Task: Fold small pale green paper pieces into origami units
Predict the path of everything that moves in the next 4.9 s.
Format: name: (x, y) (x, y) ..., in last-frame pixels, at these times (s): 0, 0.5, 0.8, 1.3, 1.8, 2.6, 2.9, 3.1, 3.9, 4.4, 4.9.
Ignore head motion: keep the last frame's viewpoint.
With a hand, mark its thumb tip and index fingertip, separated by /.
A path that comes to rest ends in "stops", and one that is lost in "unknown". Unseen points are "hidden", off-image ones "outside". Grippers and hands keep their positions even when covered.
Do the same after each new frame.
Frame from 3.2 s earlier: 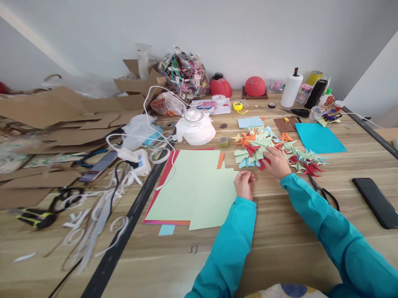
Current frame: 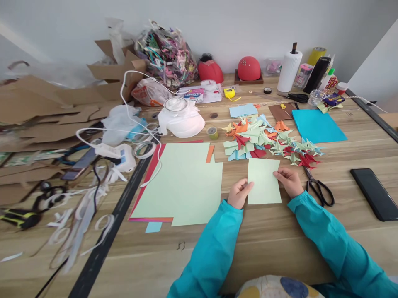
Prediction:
small pale green paper square: (264, 180) (264, 194) (256, 181) (259, 176) (262, 182) (266, 179) (266, 180) (264, 177) (257, 181) (262, 181) (265, 180)
left hand: (254, 184)/(254, 186) (254, 184)/(251, 179) (242, 178)/(239, 177) (247, 180)/(240, 175) (247, 179)/(240, 171) (248, 188)/(254, 178) (253, 188)/(257, 181) (252, 188)/(253, 184) (245, 178)/(245, 176) (241, 191)/(253, 178) (253, 191)/(258, 189)
right hand: (274, 174)/(274, 176) (272, 179)/(273, 182) (274, 179)/(272, 183) (279, 170)/(278, 171) (275, 176)/(275, 170) (280, 168)/(281, 167) (280, 169)/(282, 164) (280, 169)/(281, 162) (262, 199)/(260, 183) (270, 189)/(262, 188) (267, 197)/(266, 196)

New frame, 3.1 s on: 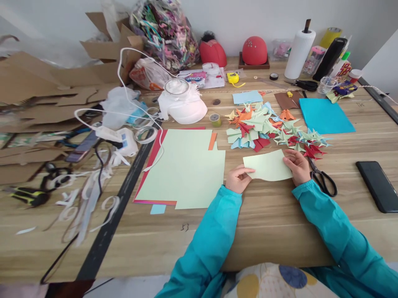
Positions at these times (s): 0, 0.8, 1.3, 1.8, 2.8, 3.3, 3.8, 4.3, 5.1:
left hand: (254, 176)/(256, 172) (248, 165)/(248, 164) (244, 179)/(256, 166) (255, 179)/(261, 178) (262, 184)/(266, 174) (261, 178)/(265, 172) (261, 185)/(264, 175) stops
right hand: (284, 159)/(286, 152) (264, 187)/(263, 171) (272, 178)/(264, 177) (270, 185)/(268, 185) (270, 183)/(268, 171) (272, 181)/(270, 170) stops

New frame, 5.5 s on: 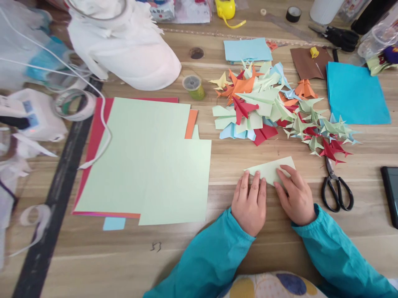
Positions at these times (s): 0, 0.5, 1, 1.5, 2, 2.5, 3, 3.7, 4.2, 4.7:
left hand: (263, 195)/(267, 180) (263, 195)/(267, 180) (262, 194)/(265, 179) (263, 194)/(265, 179) (263, 195)/(265, 179) (263, 195)/(266, 179) (264, 195)/(266, 179) (264, 194)/(265, 177) (264, 194)/(265, 177) (260, 193)/(251, 173)

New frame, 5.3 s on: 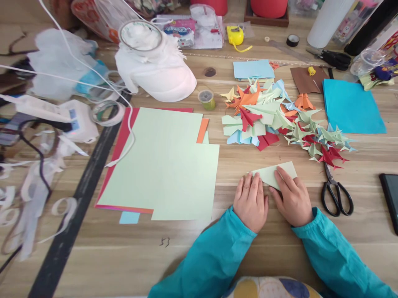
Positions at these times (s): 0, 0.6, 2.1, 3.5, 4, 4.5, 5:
small pale green paper square: (272, 175) (273, 175) (276, 174) (274, 180) (278, 174) stops
left hand: (266, 197)/(263, 178) (267, 195)/(260, 174) (273, 199)/(269, 178) (290, 222)/(290, 197) (271, 186)/(270, 172) (267, 175)/(264, 167) (251, 170)/(261, 158)
right hand: (273, 189)/(275, 172) (273, 189)/(275, 172) (274, 186)/(274, 174) (282, 179)/(275, 175) (276, 189)/(273, 175) (272, 193)/(269, 178) (271, 194)/(269, 179)

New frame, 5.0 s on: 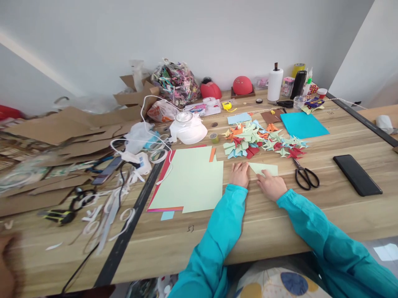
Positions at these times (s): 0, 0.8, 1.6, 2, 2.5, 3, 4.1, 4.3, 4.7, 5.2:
left hand: (245, 173)/(250, 164) (248, 171)/(249, 163) (247, 171)/(249, 164) (247, 170)/(249, 165) (248, 171)/(249, 165) (248, 171)/(249, 165) (258, 179)/(258, 177) (257, 178)/(256, 176) (257, 176)/(256, 173) (255, 172)/(253, 166)
right hand: (258, 182)/(258, 176) (249, 172)/(249, 165) (249, 173)/(249, 166) (248, 173)/(249, 167) (250, 175)/(250, 169) (259, 189)/(259, 183) (259, 188)/(255, 181) (257, 190)/(254, 181) stops

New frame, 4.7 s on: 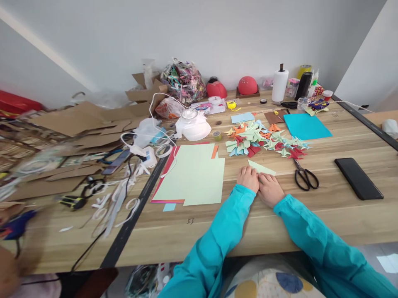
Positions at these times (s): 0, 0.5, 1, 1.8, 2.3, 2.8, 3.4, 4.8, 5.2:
left hand: (257, 175)/(256, 172) (255, 170)/(254, 165) (248, 165)/(251, 160) (248, 166)/(252, 161) (250, 165)/(252, 161) (249, 163)/(251, 161) (248, 164)/(251, 161) (258, 173)/(257, 162) (259, 171)/(260, 168)
right hand: (255, 188)/(253, 179) (254, 191)/(254, 181) (254, 191)/(253, 178) (249, 167)/(250, 164) (250, 168)/(251, 165) (252, 173)/(251, 167) (255, 189)/(257, 184) (260, 173)/(264, 164) (261, 170)/(263, 163)

